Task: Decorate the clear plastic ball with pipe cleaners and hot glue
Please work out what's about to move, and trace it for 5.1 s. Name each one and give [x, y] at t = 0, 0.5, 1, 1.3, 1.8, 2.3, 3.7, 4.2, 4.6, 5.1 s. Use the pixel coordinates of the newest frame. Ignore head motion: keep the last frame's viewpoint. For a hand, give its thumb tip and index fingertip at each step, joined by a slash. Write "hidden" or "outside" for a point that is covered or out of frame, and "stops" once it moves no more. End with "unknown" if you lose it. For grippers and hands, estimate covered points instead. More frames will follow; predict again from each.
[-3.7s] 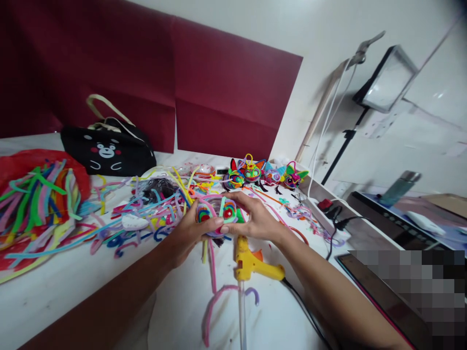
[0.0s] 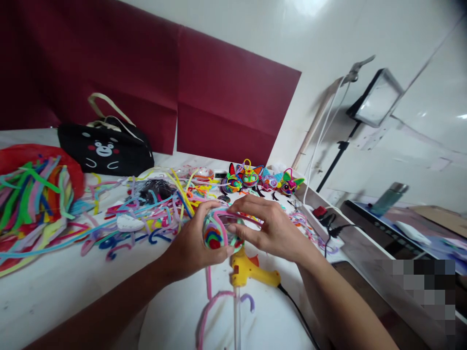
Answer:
clear plastic ball decorated with pipe cleaners: [221, 231] [226, 236] [224, 234] [224, 234] [216, 215] [209, 209] [212, 214] [231, 243] [235, 252] [236, 259]
yellow hot glue gun: [244, 268] [244, 268] [244, 268] [244, 268] [244, 268] [244, 268] [315, 232] [314, 250] [314, 257] [312, 257]
long pink pipe cleaner: hidden hidden [258, 224] [257, 224] [247, 199] [252, 186] [251, 207] [285, 266] [285, 280] [283, 291]
left hand: [227, 245]/[221, 206] [228, 255]/[227, 209] [232, 255]/[226, 209] [232, 256]/[226, 209] [221, 222]/[211, 198] [214, 213]/[204, 195] [221, 229]/[209, 192] [233, 262]/[234, 214] [229, 274]/[243, 223] [227, 274]/[250, 234]
right hand: [229, 228]/[226, 220] [234, 224]/[228, 216] [235, 260]/[222, 221] [234, 259]/[222, 221] [260, 241]/[255, 222] [272, 282]/[258, 263] [322, 269]/[296, 240] [329, 284]/[308, 265] [331, 290]/[302, 268] [338, 294]/[308, 274]

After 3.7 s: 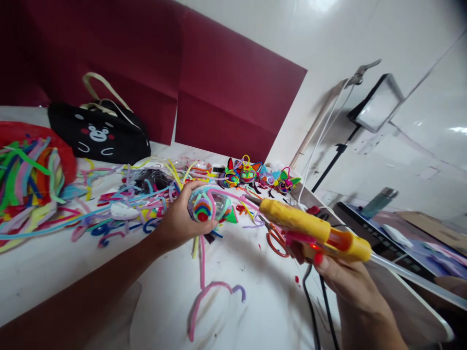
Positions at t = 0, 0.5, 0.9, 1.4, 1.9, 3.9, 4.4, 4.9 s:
clear plastic ball decorated with pipe cleaners: [209, 206] [227, 235] [230, 245] [231, 251] [234, 255] [235, 255] [235, 252] [235, 251]
yellow hot glue gun: [310, 228] [306, 244] [304, 249] [302, 249] [303, 254] hidden [311, 265] [316, 271]
long pink pipe cleaner: [248, 202] [279, 260] [278, 273] [275, 282] [273, 291] [274, 290] [275, 285] [269, 284]
left hand: [218, 222]/[206, 185] [228, 254]/[231, 207] [223, 266]/[240, 217] [221, 265]/[246, 227] [217, 266]/[247, 233] [217, 268]/[247, 231] [218, 265]/[247, 229] [218, 262]/[246, 227]
right hand: [314, 264]/[290, 235] [320, 277]/[300, 259] [321, 283]/[295, 261] [328, 286]/[301, 267] [333, 292]/[298, 273] unknown

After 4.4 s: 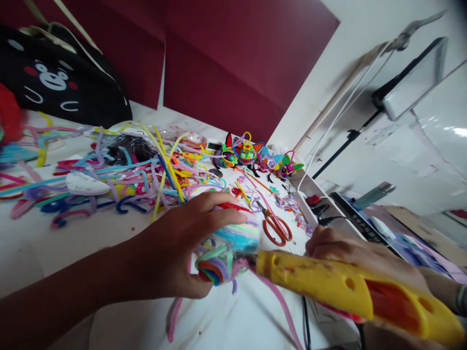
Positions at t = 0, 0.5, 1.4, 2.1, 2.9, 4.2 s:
clear plastic ball decorated with pipe cleaners: [228, 249] [228, 247] [228, 247] [228, 247] [216, 205] hidden
yellow hot glue gun: [341, 286] [341, 289] [344, 292] [348, 297] [348, 261] [236, 252]
long pink pipe cleaner: [279, 297] [271, 295] [276, 297] [271, 294] [298, 268] [249, 156]
left hand: [205, 260]/[247, 223] [206, 257]/[245, 219] [205, 258]/[244, 220] [204, 257]/[245, 217] [217, 232]/[214, 172] unknown
right hand: outside/[304, 280] [331, 320]/[306, 270] [335, 313]/[310, 277] [340, 326]/[311, 276] [320, 290]/[316, 247] [201, 174]/[215, 158]

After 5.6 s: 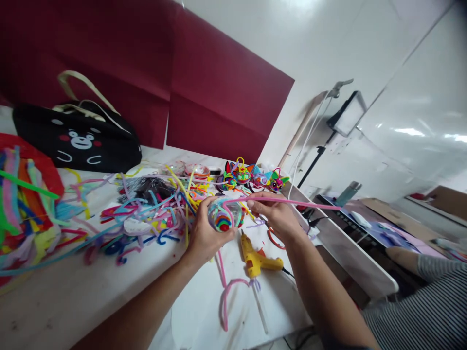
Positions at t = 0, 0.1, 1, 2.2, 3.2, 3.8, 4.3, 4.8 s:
clear plastic ball decorated with pipe cleaners: [225, 216] [227, 216] [240, 212] [237, 212] [239, 213] [240, 215] [241, 218] [248, 209]
long pink pipe cleaner: [281, 201] [285, 203] [291, 225] [274, 227] [278, 225] [280, 227] [281, 233] [284, 222]
left hand: [231, 226]/[217, 199] [232, 227]/[219, 200] [239, 226]/[236, 197] [237, 228]/[237, 198] [237, 230]/[238, 199] [235, 234]/[236, 202] [232, 236]/[234, 205] unknown
right hand: [248, 203]/[248, 202] [243, 204]/[243, 202] [255, 205]/[249, 205] [252, 206]/[249, 217] [253, 210]/[250, 216] [261, 207]/[250, 214] [257, 214]/[251, 217] [260, 212]/[251, 216]

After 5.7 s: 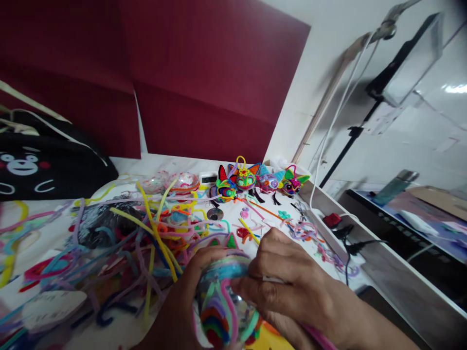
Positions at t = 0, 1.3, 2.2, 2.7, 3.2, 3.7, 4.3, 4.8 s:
long pink pipe cleaner: [317, 335] [319, 336] [313, 329] [319, 317] [332, 331] [336, 340] [337, 338] [341, 344]
left hand: [229, 325]/[228, 255] [224, 321]/[229, 274] [230, 314]/[228, 284] [233, 317]/[226, 283] [227, 317]/[226, 290] [226, 316]/[221, 288] [229, 318]/[220, 289] [230, 321]/[221, 291]
right hand: [257, 312]/[237, 297] [254, 308]/[239, 297] [250, 302]/[238, 292] [259, 298]/[246, 293] [262, 305]/[253, 301] [267, 307]/[252, 301] [266, 305]/[259, 303] [263, 303]/[259, 303]

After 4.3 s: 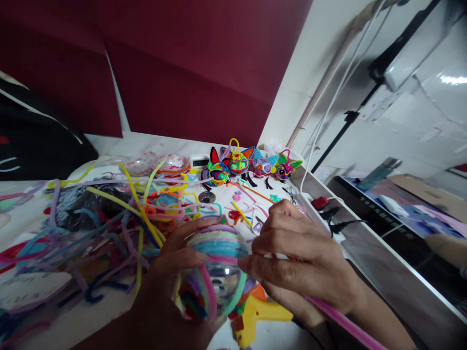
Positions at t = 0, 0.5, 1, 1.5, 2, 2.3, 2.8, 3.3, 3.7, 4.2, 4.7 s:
long pink pipe cleaner: [317, 303] [321, 309] [321, 306] [313, 300] [312, 291] [313, 288] [312, 289] [313, 286] [314, 289] [314, 290] [315, 294]
left hand: [217, 291]/[207, 266] [219, 294]/[209, 268] [214, 298]/[208, 266] [217, 290]/[203, 259] [215, 295]/[198, 261] [217, 290]/[201, 258] [218, 290]/[207, 259] [217, 293]/[202, 262] [215, 293]/[201, 260] [216, 297]/[204, 263] [212, 293]/[201, 258]
right hand: [253, 279]/[246, 277] [251, 277]/[246, 277] [248, 273]/[249, 279] [247, 275]/[238, 270] [255, 269]/[236, 267] [257, 270]/[240, 272] [256, 269]/[240, 273] unknown

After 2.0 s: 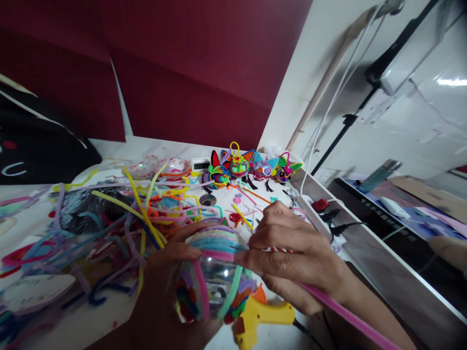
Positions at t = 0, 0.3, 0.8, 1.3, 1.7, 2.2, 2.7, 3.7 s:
left hand: [217, 296]/[201, 262] [219, 292]/[203, 259] [220, 292]/[209, 260] [218, 294]/[205, 263] [217, 294]/[203, 261] [218, 299]/[206, 263] [214, 295]/[203, 259] [209, 298]/[204, 251]

